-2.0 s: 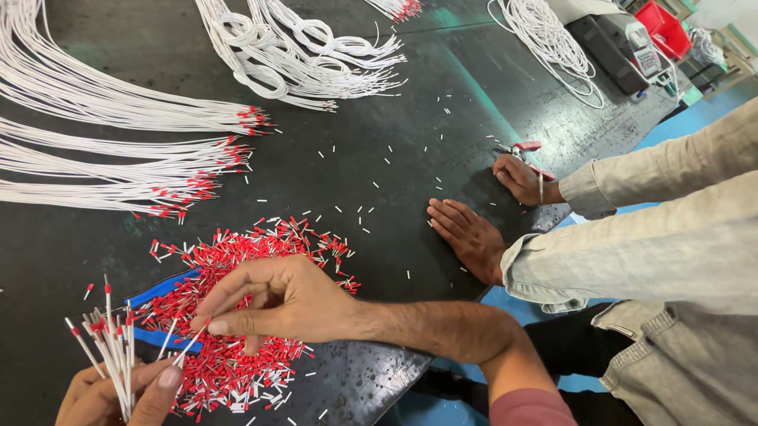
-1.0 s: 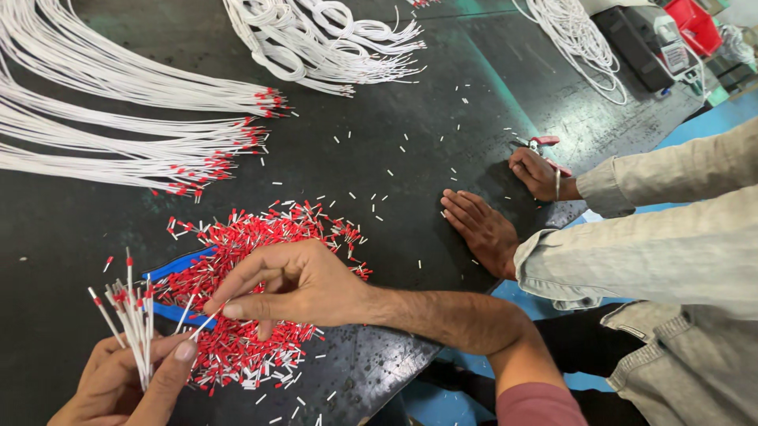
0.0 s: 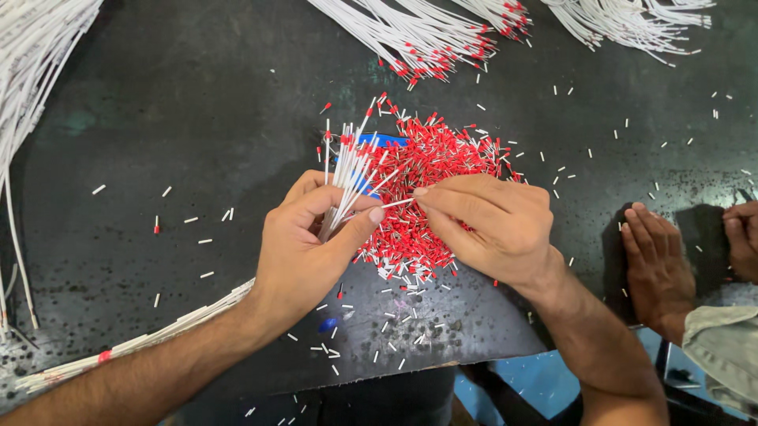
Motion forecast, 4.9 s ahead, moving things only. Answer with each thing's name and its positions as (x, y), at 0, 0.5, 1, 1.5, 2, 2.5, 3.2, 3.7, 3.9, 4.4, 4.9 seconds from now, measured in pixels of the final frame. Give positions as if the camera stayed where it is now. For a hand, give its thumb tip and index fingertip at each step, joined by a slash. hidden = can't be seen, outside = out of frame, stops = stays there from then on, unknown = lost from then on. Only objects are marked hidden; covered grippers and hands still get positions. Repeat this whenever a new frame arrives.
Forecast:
left hand: (375, 217)/(374, 208) (374, 214)/(371, 207) (375, 212)/(374, 204) (375, 215)/(374, 206) (377, 215)/(375, 208) (378, 216)/(375, 209) (367, 218)/(361, 200) (374, 219)/(375, 202) (375, 221)/(379, 200) (383, 229)/(386, 220) (374, 217)/(373, 215)
right hand: (427, 200)/(423, 191) (450, 185)/(451, 164) (445, 189)/(443, 177) (444, 189)/(440, 178) (442, 190)/(439, 179) (429, 206)/(426, 196) (419, 203)/(416, 191) (447, 200)/(448, 191) (439, 205)/(429, 196) (437, 214)/(431, 201) (538, 103)/(537, 98)

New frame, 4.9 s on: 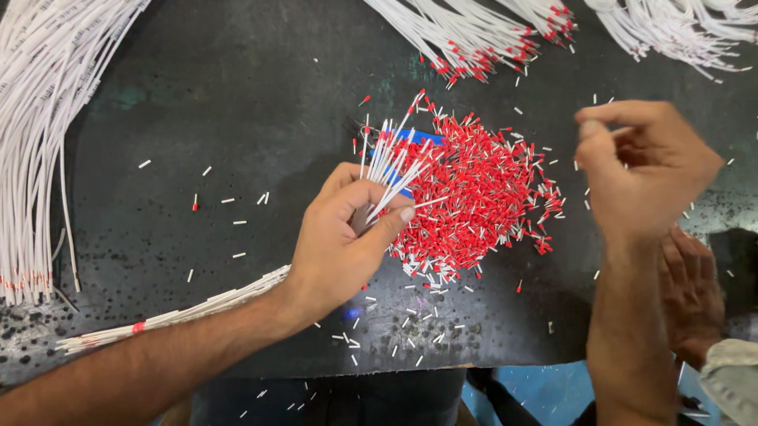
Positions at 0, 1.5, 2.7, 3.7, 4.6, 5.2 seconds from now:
left hand: (405, 214)/(403, 211) (402, 215)/(400, 200) (418, 226)/(422, 214) (409, 216)/(412, 209) (410, 220)/(414, 223) (412, 232)/(415, 217)
right hand: (586, 110)/(586, 105) (457, 204)/(465, 158) (480, 198)/(476, 186) (464, 219)/(462, 206) (473, 214)/(479, 206) (481, 197)/(472, 189)

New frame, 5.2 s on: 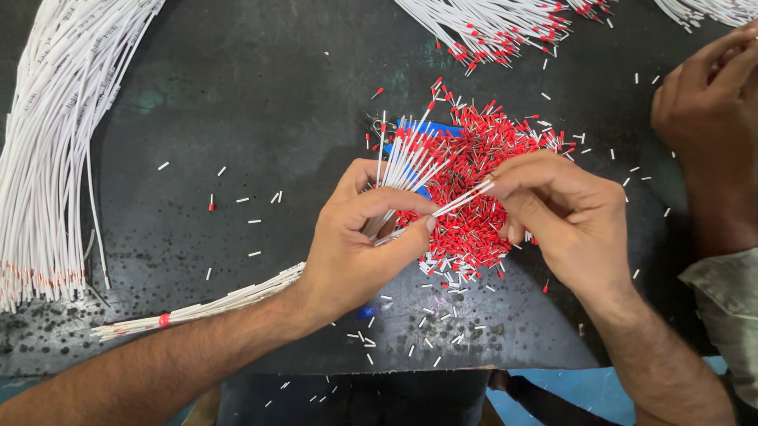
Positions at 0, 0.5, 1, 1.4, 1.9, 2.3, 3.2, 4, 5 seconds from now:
left hand: (429, 229)/(432, 213) (428, 231)/(427, 220) (422, 227)/(425, 218) (418, 212)/(417, 203) (423, 217)/(421, 207) (423, 215)/(422, 207) (425, 213)/(422, 206) (411, 213)/(406, 215) (418, 215)/(411, 219)
right hand: (505, 190)/(494, 182) (486, 217)/(480, 201) (528, 190)/(527, 187) (506, 200)/(497, 187) (504, 183)/(496, 161) (508, 185)/(503, 170) (498, 194)/(496, 181) (458, 215)/(458, 199) (519, 182)/(522, 169)

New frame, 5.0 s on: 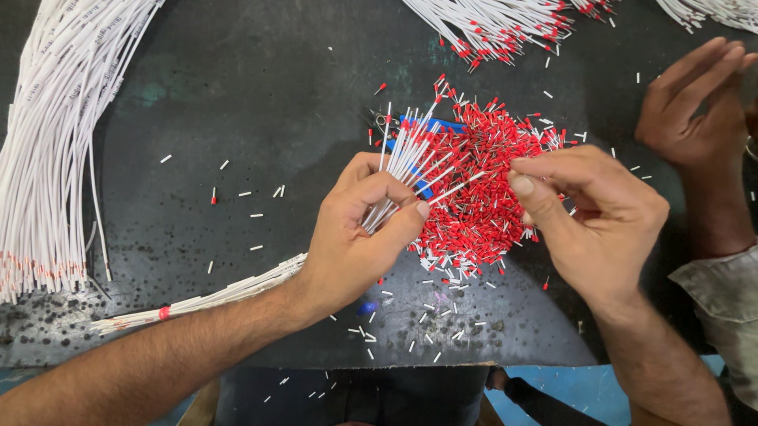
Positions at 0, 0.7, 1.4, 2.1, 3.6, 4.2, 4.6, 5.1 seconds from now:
left hand: (422, 211)/(414, 216) (433, 223)/(425, 219) (436, 225)/(427, 230) (431, 212)/(417, 217) (432, 214)/(419, 221) (434, 214)/(423, 220) (438, 219)/(427, 221) (434, 224)/(407, 173)
right hand: (523, 181)/(526, 167) (495, 198)/(487, 185) (588, 106)/(581, 95) (475, 224)/(477, 205) (509, 173)/(501, 156) (507, 175)/(498, 163) (488, 194)/(479, 184) (532, 159)/(528, 125)

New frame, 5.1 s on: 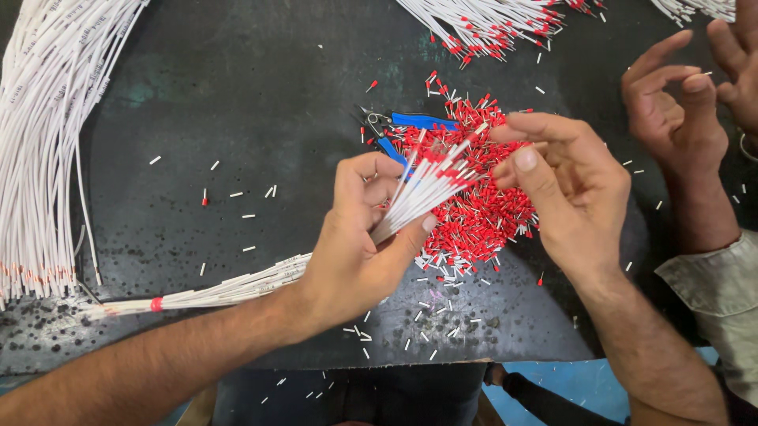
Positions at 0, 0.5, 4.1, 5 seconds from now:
white wire bundle with red tape: (300, 266) (304, 264) outside outside
white wire bundle with yellow tape: hidden hidden (104, 16) (175, 100)
left hand: (427, 221)/(399, 170) (437, 241)/(435, 197) (141, 24)/(116, 9) (218, 34)/(181, 33)
right hand: (523, 154)/(519, 119) (511, 172)/(498, 158) (445, 200)/(442, 184) (448, 200)/(446, 186)

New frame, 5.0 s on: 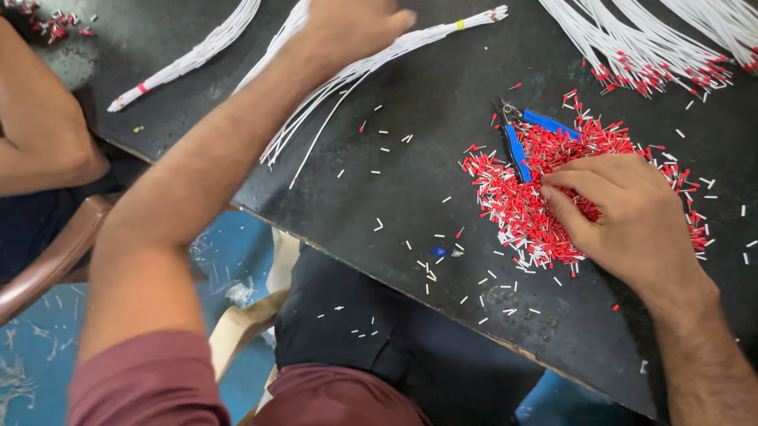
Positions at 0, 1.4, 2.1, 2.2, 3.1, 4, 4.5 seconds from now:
white wire bundle with yellow tape: (370, 63) (484, 184) (423, 181) (393, 191) (420, 211) (381, 196) (382, 188)
left hand: (418, 24)/(394, 19) (486, 243)/(492, 259) (480, 270)/(461, 252) (469, 273)/(443, 262) (547, 261)/(549, 271) (520, 225)/(521, 221) (531, 220)/(525, 222)
right hand: (550, 193)/(553, 179) (474, 297)/(453, 265) (512, 265)/(519, 247) (497, 271)/(505, 255) (684, 237)/(550, 156) (555, 245)/(558, 227) (714, 132)/(701, 145)

